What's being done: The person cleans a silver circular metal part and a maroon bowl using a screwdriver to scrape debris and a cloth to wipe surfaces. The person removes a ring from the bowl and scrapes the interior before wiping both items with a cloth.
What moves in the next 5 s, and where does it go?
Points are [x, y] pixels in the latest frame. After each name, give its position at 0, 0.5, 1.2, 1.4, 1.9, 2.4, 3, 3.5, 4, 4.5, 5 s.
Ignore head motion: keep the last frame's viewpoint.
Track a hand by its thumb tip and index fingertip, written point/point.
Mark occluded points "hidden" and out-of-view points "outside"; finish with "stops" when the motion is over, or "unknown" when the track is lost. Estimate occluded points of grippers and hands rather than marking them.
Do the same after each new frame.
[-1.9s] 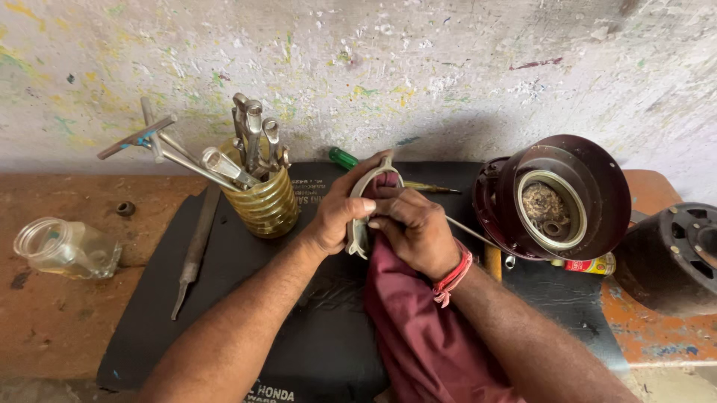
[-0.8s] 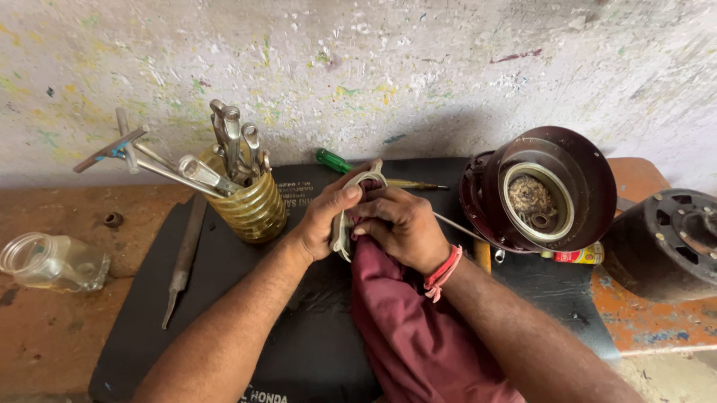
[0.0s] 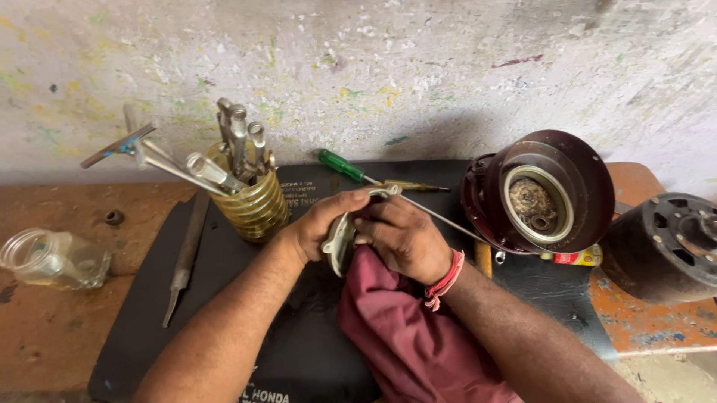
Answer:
silver circular metal cover: [347, 227] [357, 196] [356, 200] [358, 198] [349, 216] [354, 200] [346, 219] [349, 225] [341, 214] [350, 229] [351, 224]
maroon cloth: [406, 330] [410, 324] [408, 330] [410, 331] [419, 321] [413, 329] [422, 308] [421, 335] [418, 317] stops
small yellowish screwdriver: [414, 186] [414, 186] [414, 186] [414, 186] [414, 186] [414, 186] [414, 186] [414, 186] [414, 186] [398, 185] [381, 194]
left hand: [363, 192]/[394, 198] [352, 203]/[361, 141] [339, 178]/[372, 158] [337, 172]/[372, 156] [341, 176]/[374, 160] [359, 206]/[370, 150] [354, 176]/[369, 182] [358, 187]/[373, 186] [341, 179]/[376, 163] [352, 193]/[369, 193] [346, 159]/[335, 192]
right hand: [366, 241]/[362, 227] [381, 219]/[378, 222] [364, 245]/[344, 234] [375, 245]/[367, 243] [374, 230]/[367, 197] [375, 229]/[369, 182] [399, 198]/[407, 182] [366, 242]/[366, 232] [421, 187]/[410, 164] [421, 188]/[419, 184] [400, 201]/[403, 189]

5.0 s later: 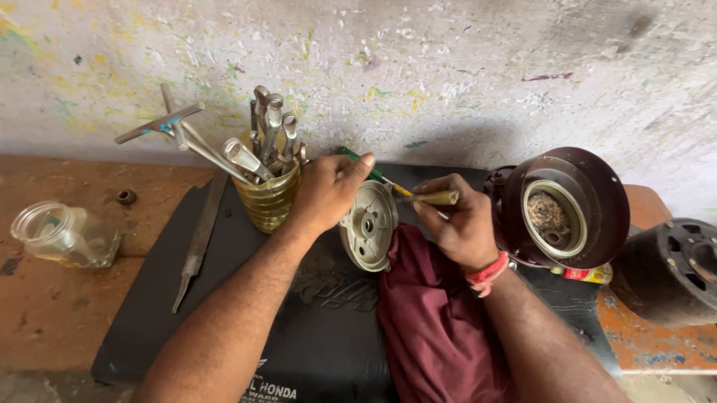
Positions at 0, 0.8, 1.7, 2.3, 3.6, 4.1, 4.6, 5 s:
silver circular metal cover: [369, 225] [383, 204] [368, 193] [369, 191] [373, 192] [371, 191] [385, 184] [382, 185]
small yellowish screwdriver: [430, 198] [428, 214] [391, 211] [383, 226] [385, 230] [384, 233] [392, 234] [399, 234]
left hand: [371, 159]/[355, 191] [369, 196]/[370, 167] [351, 181]/[349, 148] [351, 181]/[349, 147] [354, 179]/[358, 154] [352, 180]/[358, 154] [366, 182]/[375, 149] [370, 192]/[371, 154]
right hand: [420, 206]/[424, 194] [428, 220]/[429, 206] [408, 224]/[402, 211] [399, 238]/[386, 225] [394, 241]/[384, 228] [384, 239]/[378, 229] [415, 212]/[417, 209] [403, 229]/[403, 225]

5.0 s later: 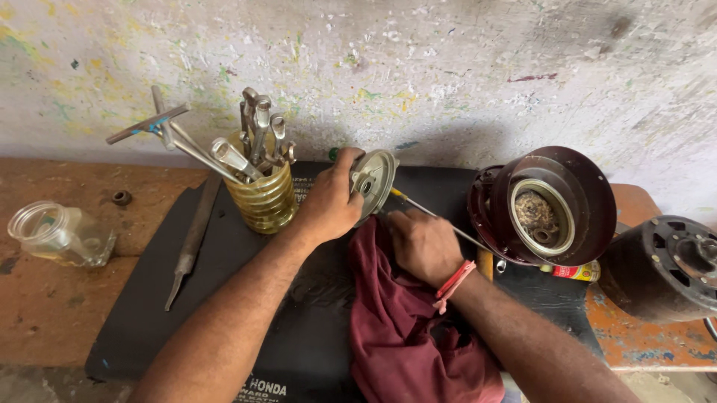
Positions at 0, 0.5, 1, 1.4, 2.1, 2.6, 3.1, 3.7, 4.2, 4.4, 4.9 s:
silver circular metal cover: [372, 185] [373, 189] [375, 188] [378, 194] [367, 206] [283, 256] [342, 253] [349, 248] [355, 248] stops
maroon cloth: [406, 322] [406, 322] [406, 322] [406, 322] [406, 322] [411, 345] [435, 325] [410, 344] [410, 344] [405, 350] [412, 348]
small yellowish screwdriver: [383, 231] [394, 232] [416, 234] [435, 236] [489, 256] [482, 289] stops
left hand: [360, 192]/[360, 155] [354, 190]/[363, 154] [352, 193]/[357, 158] [355, 187]/[358, 167] [346, 205]/[357, 184] [243, 257]/[244, 227] [318, 232]/[318, 225] [334, 228]/[341, 219] [327, 226]/[349, 206] [341, 232]/[356, 207] [330, 225]/[349, 206]
right hand: [394, 228]/[394, 224] [389, 247]/[385, 238] [398, 234]/[398, 226] [408, 234]/[406, 222] [436, 234]/[425, 218] [363, 263]/[387, 254] [477, 204]/[479, 206] [364, 269]/[353, 227] [381, 248]/[382, 224] [360, 261]/[353, 223] [396, 287]/[377, 283]

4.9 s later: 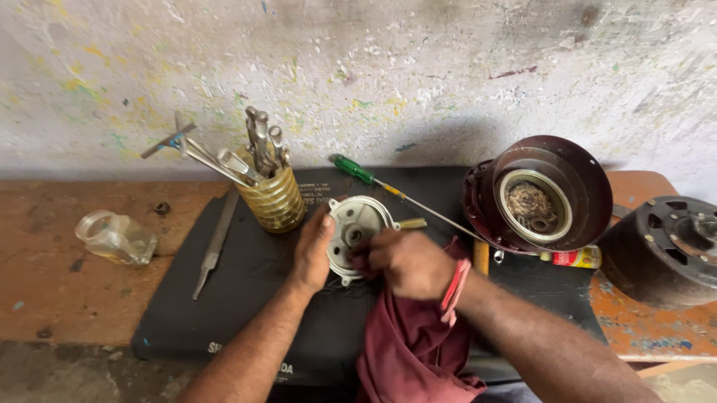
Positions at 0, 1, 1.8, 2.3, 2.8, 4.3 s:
silver circular metal cover: [357, 237] [310, 219] [360, 231] [364, 224] stops
maroon cloth: [414, 334] [420, 300] stops
long green-handled screwdriver: [409, 199] [400, 194] [502, 165] [505, 182] [500, 167] [494, 155]
left hand: [328, 217]/[350, 202] [272, 232]/[283, 193] [332, 211]/[347, 192] [338, 190]/[368, 193] [343, 195]/[369, 190] [345, 200]/[366, 187]
right hand: [390, 272]/[372, 268] [414, 208]/[417, 197] [440, 184]/[429, 186] [415, 203]/[413, 200] [400, 190]/[404, 192] [394, 196]/[398, 199]

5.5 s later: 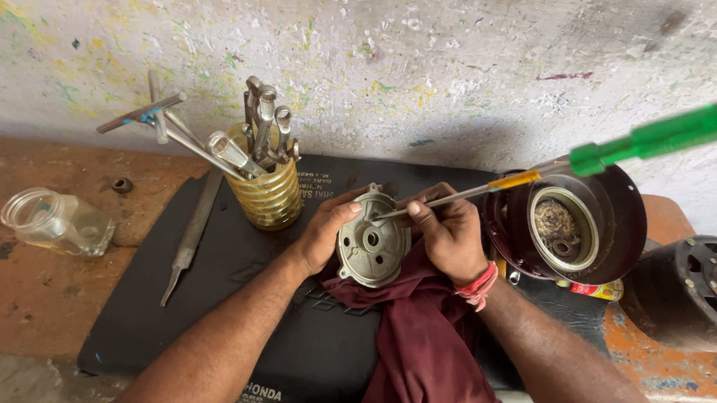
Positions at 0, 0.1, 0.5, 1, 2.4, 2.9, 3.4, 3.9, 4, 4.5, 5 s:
silver circular metal cover: [373, 238] [370, 237] [371, 237] [370, 237] [369, 238] [371, 239] [368, 239] [370, 241] [370, 239] [373, 236] [390, 247]
long green-handled screwdriver: [538, 174] [538, 169] [545, 184] [539, 220] [533, 224] [534, 231] [529, 208] [523, 200] [528, 205] [608, 183] [598, 203]
left hand: [356, 206]/[377, 190] [354, 206]/[378, 190] [353, 207]/[377, 190] [352, 206]/[375, 190] [352, 207]/[372, 192] [353, 207]/[374, 192] [352, 207]/[373, 192] [353, 208]/[374, 191] [352, 208]/[373, 191] [339, 214]/[370, 182] [389, 278]/[399, 219]
right hand: [411, 204]/[411, 206] [416, 200]/[414, 203] [413, 202]/[412, 204] [410, 208]/[407, 205] [403, 215]/[401, 214] [404, 217]/[403, 216] [403, 218]/[399, 215] [398, 220]/[393, 221] [403, 215]/[399, 213] [472, 203]/[471, 201] [471, 202]/[466, 203]

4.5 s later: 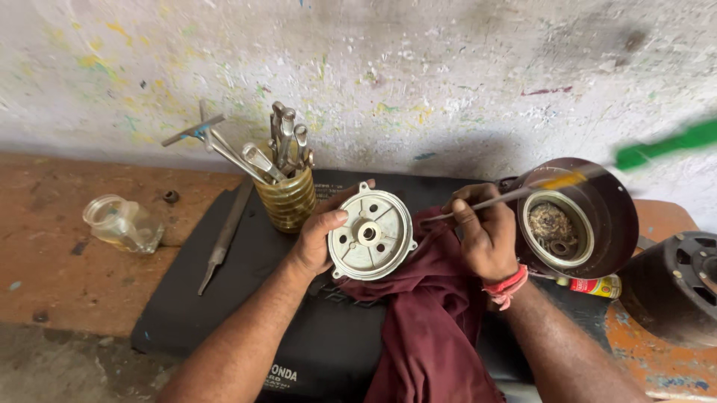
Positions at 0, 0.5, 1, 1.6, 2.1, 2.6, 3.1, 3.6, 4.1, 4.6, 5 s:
silver circular metal cover: [371, 234] [385, 243] [367, 237] stops
long green-handled screwdriver: [577, 177] [570, 196] [563, 201] [519, 211] [513, 223] [515, 217] [514, 211] [524, 213] [531, 214] [534, 206] [522, 222]
left hand: [339, 214]/[368, 188] [384, 270]/[393, 218] [347, 239]/[360, 195] stops
right hand: [458, 202]/[457, 200] [456, 200]/[452, 202] [434, 214]/[435, 217] [405, 220]/[407, 222] [401, 219]/[403, 220] [399, 218]/[399, 217] [399, 216]/[400, 216] [402, 217]/[405, 218] [408, 211]/[407, 210] [411, 210]/[411, 210] [402, 219]/[401, 218]

